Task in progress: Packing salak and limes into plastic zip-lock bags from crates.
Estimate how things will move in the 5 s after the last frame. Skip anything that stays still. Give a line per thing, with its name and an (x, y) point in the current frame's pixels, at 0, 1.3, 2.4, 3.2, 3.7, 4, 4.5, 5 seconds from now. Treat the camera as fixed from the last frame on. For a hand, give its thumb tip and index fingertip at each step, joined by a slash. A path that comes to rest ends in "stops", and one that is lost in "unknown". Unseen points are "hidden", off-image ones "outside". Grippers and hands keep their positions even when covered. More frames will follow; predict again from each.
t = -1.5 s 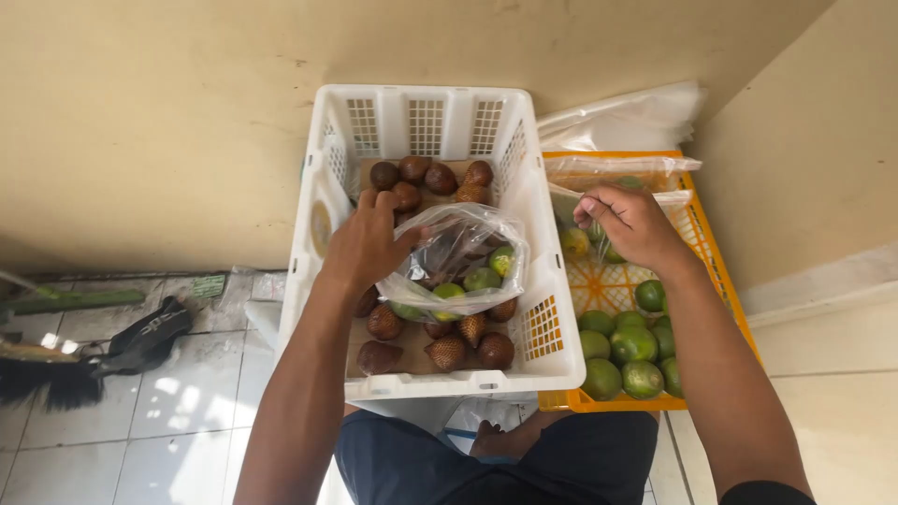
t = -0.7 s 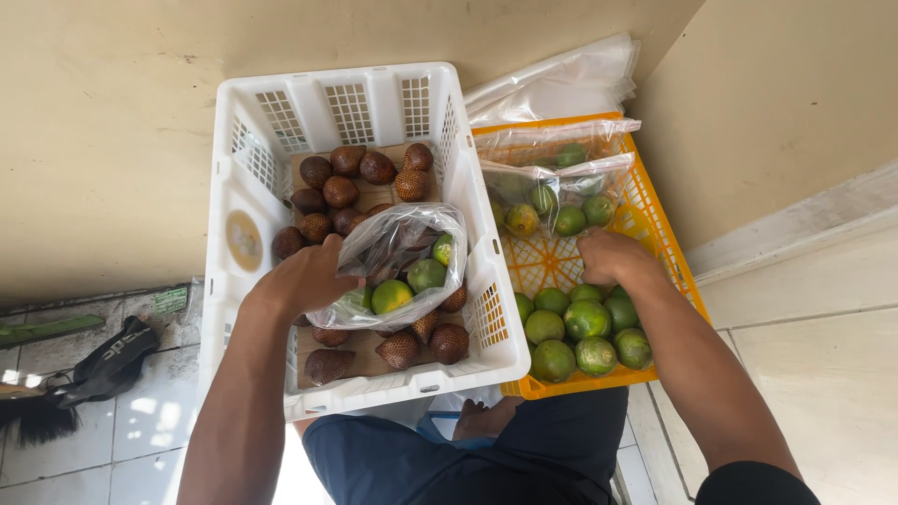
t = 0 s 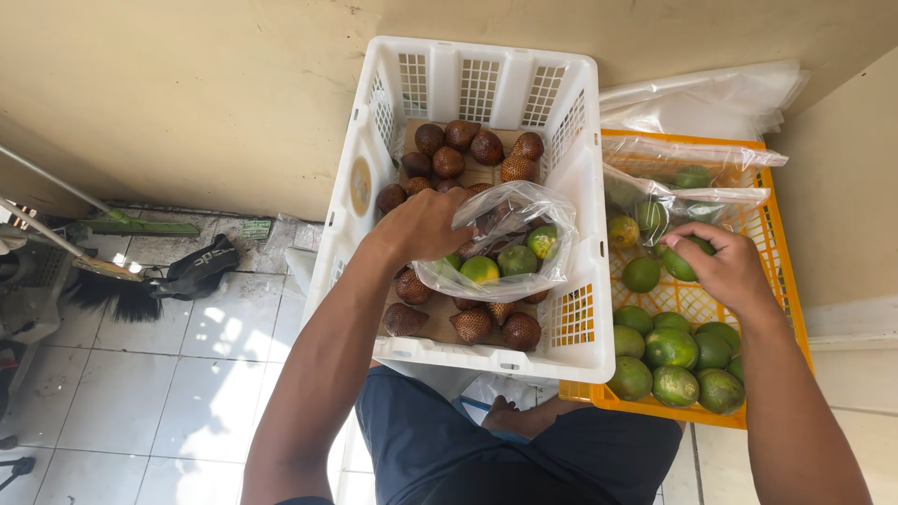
clear zip-lock bag of limes: (501, 243) (488, 229) (478, 236) (476, 239) (469, 241) (470, 240) (472, 222) (505, 207)
green lime: (685, 260) hidden hidden hidden (481, 267) (482, 270) (483, 259) (516, 232)
left hand: (463, 234)/(457, 209) (444, 190)/(447, 170) (439, 182)/(429, 171) (438, 187)/(431, 172) (430, 180)/(417, 172) (429, 180)/(416, 173) (424, 162)/(407, 160) (457, 210)/(456, 160)
right hand: (673, 244)/(669, 238) (432, 245)/(446, 203) (428, 247)/(434, 241) (419, 250)/(424, 232) (470, 227)/(465, 222) (523, 185)/(528, 178) (534, 209)/(543, 185) (584, 164)/(577, 144)

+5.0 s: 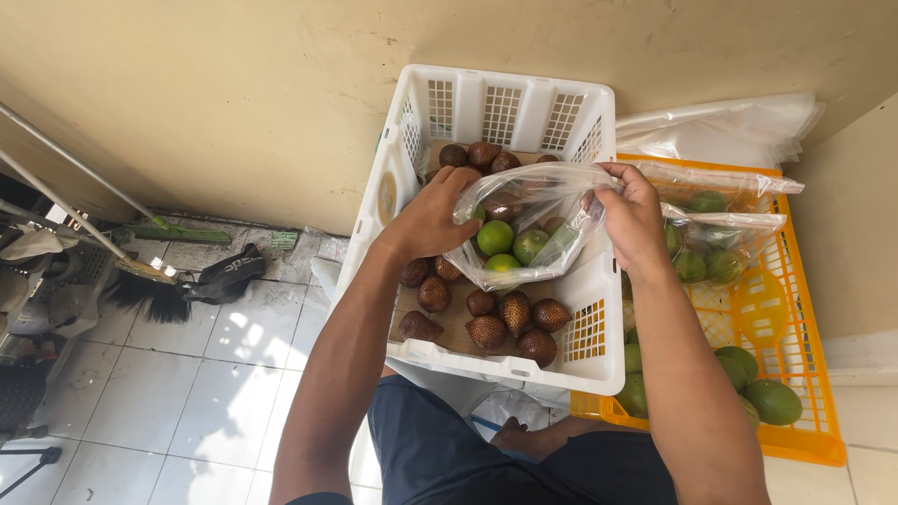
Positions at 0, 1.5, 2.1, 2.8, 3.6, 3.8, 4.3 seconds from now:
clear zip-lock bag of limes: (522, 224) (510, 219) (511, 210) (508, 213) (505, 220) stops
left hand: (476, 224)/(478, 178) (437, 162)/(444, 167) (429, 152)/(437, 150) (448, 171)/(436, 164) (419, 179)/(420, 169) (420, 179)/(420, 168) (408, 177)/(410, 163)
right hand: (599, 187)/(594, 168) (608, 185)/(601, 166) (620, 192)/(606, 151) (589, 206)/(598, 160) (608, 205)/(605, 166) (607, 204)/(606, 167) (628, 197)/(620, 166)

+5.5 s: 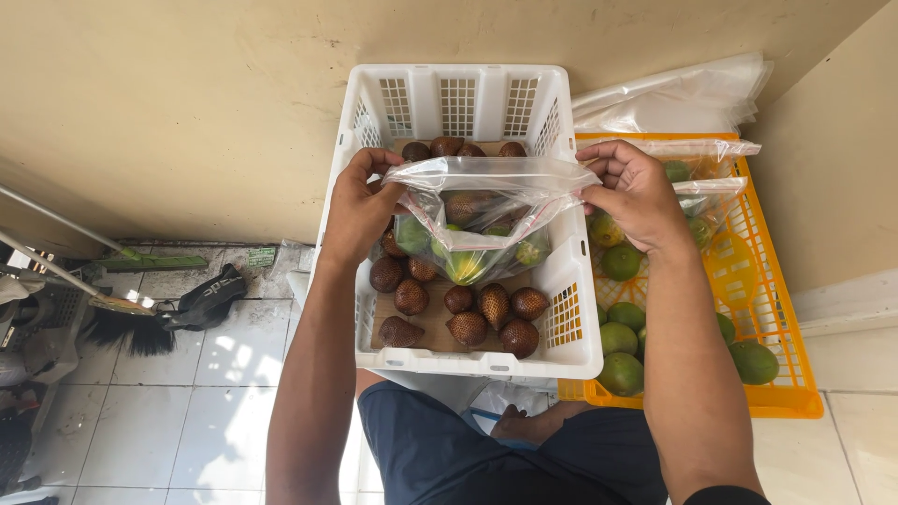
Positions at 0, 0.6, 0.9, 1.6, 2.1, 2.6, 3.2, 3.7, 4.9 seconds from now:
clear zip-lock bag of limes: (480, 220) (477, 218) (482, 211) (479, 212) (502, 199) (523, 205) (493, 225) (488, 215) (488, 227)
left hand: (401, 179)/(399, 164) (375, 174)/(369, 161) (377, 164)/(385, 156) (367, 178)/(363, 164) (411, 189)/(424, 175) (469, 215)/(474, 204) (370, 183)/(362, 191) (371, 175)/(354, 154) (319, 179)/(338, 146)
right hand: (582, 195)/(579, 156) (592, 189)/(585, 155) (594, 178)/(590, 154) (593, 182)/(590, 148) (612, 154)/(609, 147) (624, 169)/(618, 132) (635, 157)/(630, 136) (656, 166)/(629, 118) (663, 170)/(640, 118)

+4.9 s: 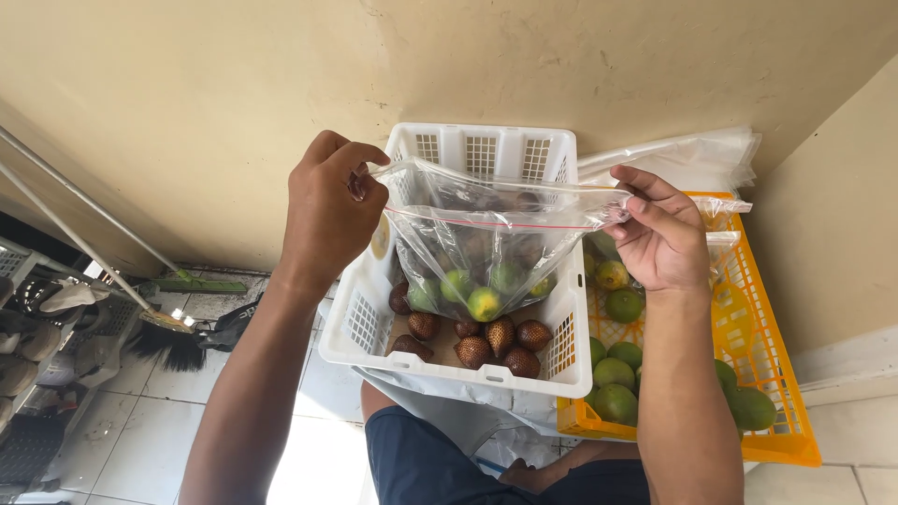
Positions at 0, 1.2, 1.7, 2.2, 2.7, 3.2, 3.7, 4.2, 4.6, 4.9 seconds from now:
clear zip-lock bag of limes: (490, 238) (476, 240) (478, 234) (475, 241) (475, 244) (473, 239) (476, 241) (487, 245) (432, 246) (432, 245)
left hand: (365, 186)/(383, 164) (365, 163)/(379, 149) (358, 171)/(362, 165) (343, 196)/(352, 185) (336, 189)/(339, 174) (331, 170)/(332, 158) (323, 183)/(350, 191) (415, 200)/(432, 181) (560, 230)/(568, 219) (549, 198)/(559, 198)
right hand: (635, 207)/(619, 167) (613, 181)/(606, 149) (631, 158)/(632, 157) (644, 181)/(631, 163) (637, 207)/(631, 174) (643, 221)/(641, 179) (658, 189)/(633, 180) (633, 210)/(639, 210) (583, 232)/(597, 198) (567, 214)/(576, 199)

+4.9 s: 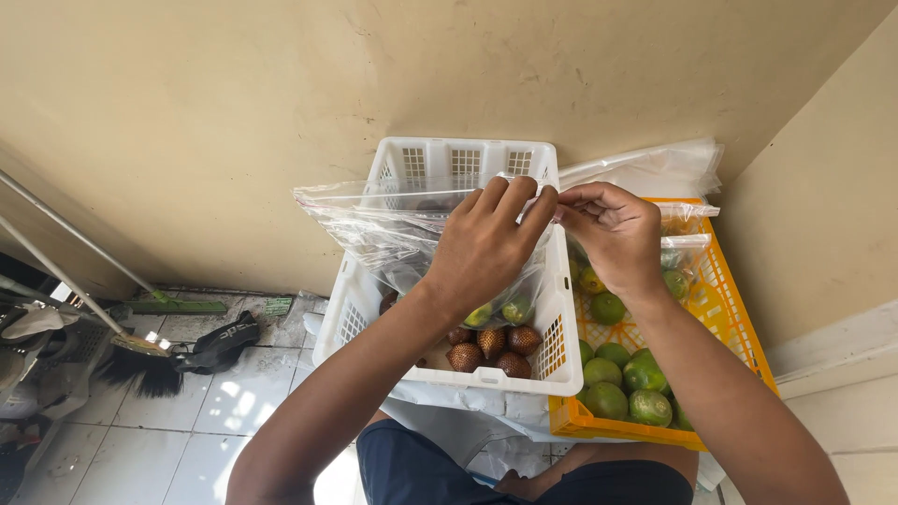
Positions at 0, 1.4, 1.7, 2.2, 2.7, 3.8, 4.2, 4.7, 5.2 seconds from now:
clear zip-lock bag of limes: (428, 244) (424, 252) (433, 254) (451, 264) (475, 241) (478, 207) (472, 218) (466, 227) (471, 236)
left hand: (538, 195)/(546, 195) (536, 220)/(525, 231) (516, 203)/(537, 197) (529, 238)/(531, 211) (384, 183)/(384, 178) (390, 193)/(395, 189) (413, 228)/(409, 230) (397, 203)/(392, 210) (407, 217)/(401, 221)
right hand: (552, 213)/(560, 199) (533, 238)/(535, 235) (538, 236)/(533, 239) (556, 225)/(555, 232) (577, 193)/(578, 192) (553, 203)/(548, 208) (512, 256)/(523, 232) (533, 228)/(530, 226) (545, 225)/(541, 221)

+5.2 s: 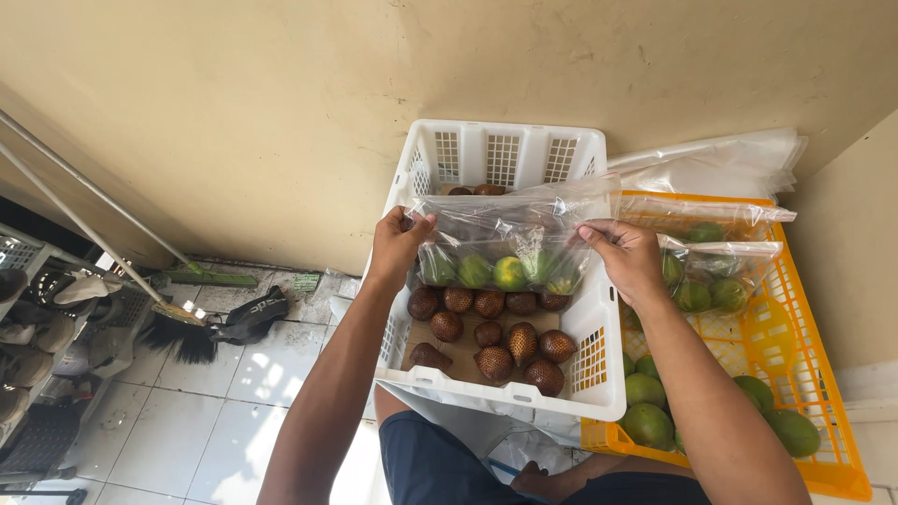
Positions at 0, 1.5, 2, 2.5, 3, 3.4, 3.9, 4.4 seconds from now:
clear zip-lock bag of limes: (502, 240) (499, 247) (501, 247) (500, 246) (509, 242) (513, 248) (521, 239) (514, 242)
left hand: (434, 217)/(426, 221) (411, 203)/(422, 202) (416, 203)/(427, 198) (417, 203)/(425, 198) (428, 213)/(418, 184) (429, 207)/(420, 186) (423, 219)/(420, 196) (419, 211)/(429, 218)
right hand: (587, 230)/(583, 225) (598, 222)/(581, 226) (607, 216)/(583, 223) (614, 213)/(592, 211) (604, 229)/(617, 190) (663, 220)/(659, 199) (658, 219)/(659, 203) (676, 217)/(661, 210)

